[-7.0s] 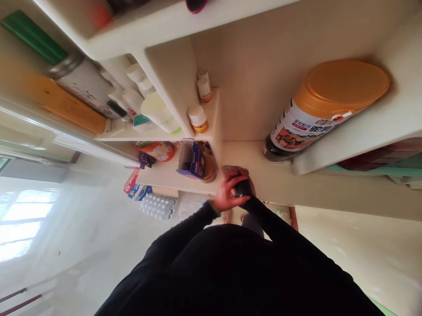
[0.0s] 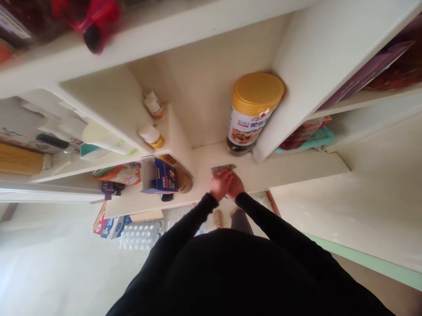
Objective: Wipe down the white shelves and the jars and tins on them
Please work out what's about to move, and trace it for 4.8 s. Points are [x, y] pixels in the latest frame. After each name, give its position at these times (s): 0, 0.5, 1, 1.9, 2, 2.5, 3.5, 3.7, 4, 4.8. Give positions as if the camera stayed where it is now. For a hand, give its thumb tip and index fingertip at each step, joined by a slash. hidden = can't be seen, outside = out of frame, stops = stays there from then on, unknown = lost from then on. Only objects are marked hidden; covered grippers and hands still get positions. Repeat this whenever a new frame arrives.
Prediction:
milk powder tin with yellow lid: [253, 110] [253, 110] [253, 110] [253, 110] [253, 110] [253, 110] [253, 110] [253, 110] [252, 109] [238, 128]
grey cleaning cloth: [223, 169] [216, 172] [228, 162] [243, 161] [243, 161] [244, 161] [243, 163] [243, 163] [249, 173] [254, 174]
white plastic scoop: hidden hidden [234, 166] [220, 94] [215, 104] [225, 89] [210, 101] [211, 103] [217, 100] [200, 130]
left hand: [230, 177]/[232, 175] [237, 164]/[237, 163] [229, 172]/[230, 172] [214, 107]/[214, 106] [217, 115]/[217, 111] [224, 110]/[228, 106] [223, 105]/[219, 98] [218, 107]/[223, 106] [224, 99]/[229, 98] [205, 128]/[213, 126]
right hand: [221, 185]/[217, 174] [220, 184]/[215, 173] [230, 173]/[226, 165] [241, 170]/[238, 161] [241, 170]/[238, 161] [241, 170]/[237, 162] [241, 170]/[237, 162] [241, 170]/[238, 163] [251, 164]/[247, 160] [247, 162]/[250, 135]

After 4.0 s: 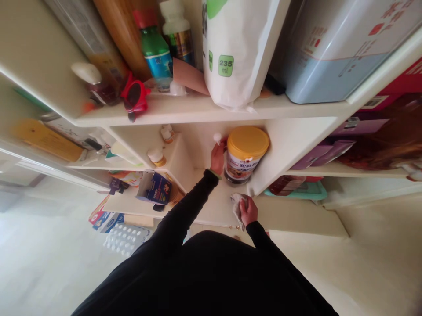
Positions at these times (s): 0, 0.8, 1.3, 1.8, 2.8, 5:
milk powder tin with yellow lid: [245, 153] [227, 165] [212, 189] stops
grey cleaning cloth: [238, 206] [232, 209] [226, 221] [232, 179] [228, 174] [220, 209]
white plastic scoop: [218, 139] [198, 158] [190, 187] [187, 187] [193, 184] [203, 169]
left hand: [223, 140]/[228, 140] [202, 158]/[209, 158] [193, 185]/[198, 183] [192, 187]/[194, 186] [199, 186]/[198, 183] [206, 170]/[208, 172]
right hand: [241, 198]/[239, 192] [228, 196]/[237, 174] [221, 209]/[221, 192] [228, 173]/[223, 167] [222, 167]/[224, 164] [222, 203]/[219, 185]

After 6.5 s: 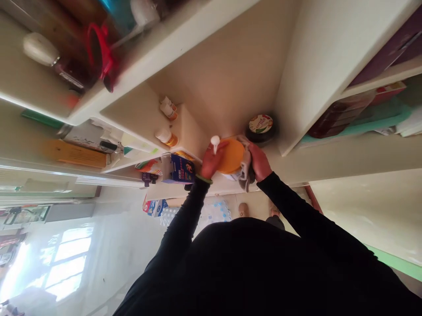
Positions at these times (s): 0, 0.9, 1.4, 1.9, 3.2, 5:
grey cleaning cloth: [246, 165] [259, 174] [226, 164] [234, 145] [244, 149] [247, 160]
right hand: [248, 144]/[239, 143] [253, 165]/[259, 158] [222, 177]/[219, 163] [231, 152]/[229, 141] [247, 153]/[236, 143] [248, 162]/[247, 147]

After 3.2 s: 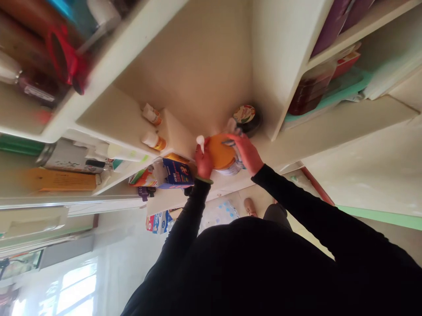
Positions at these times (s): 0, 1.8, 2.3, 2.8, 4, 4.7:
grey cleaning cloth: [233, 139] [240, 150] [240, 148] hidden [287, 160] [238, 185]
white plastic scoop: [201, 142] [202, 145] [216, 146] [218, 146] [195, 156] [195, 158]
left hand: [205, 146]/[209, 138] [207, 147]/[206, 141] [217, 148]/[214, 142] [216, 149]/[214, 140] [201, 151]/[200, 142] [200, 152]/[199, 143]
right hand: [237, 142]/[225, 136] [241, 151]/[237, 138] [230, 128]/[223, 134] unknown

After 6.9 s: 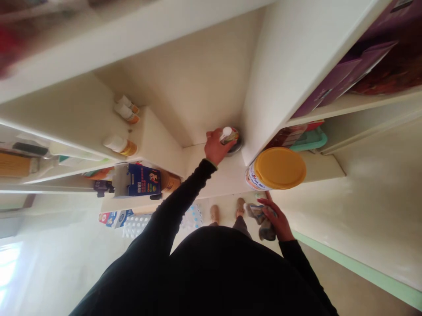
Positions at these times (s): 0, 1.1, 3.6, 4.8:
grey cleaning cloth: [262, 219] hidden hidden [217, 170]
white plastic scoop: [226, 133] [200, 170] [282, 166] [282, 166]
round dark jar with patterned lid: [231, 140] [213, 172] [216, 169] [213, 173]
left hand: [232, 139]/[221, 131] [210, 179]/[200, 166] [222, 179]/[212, 158] [219, 177]/[209, 155]

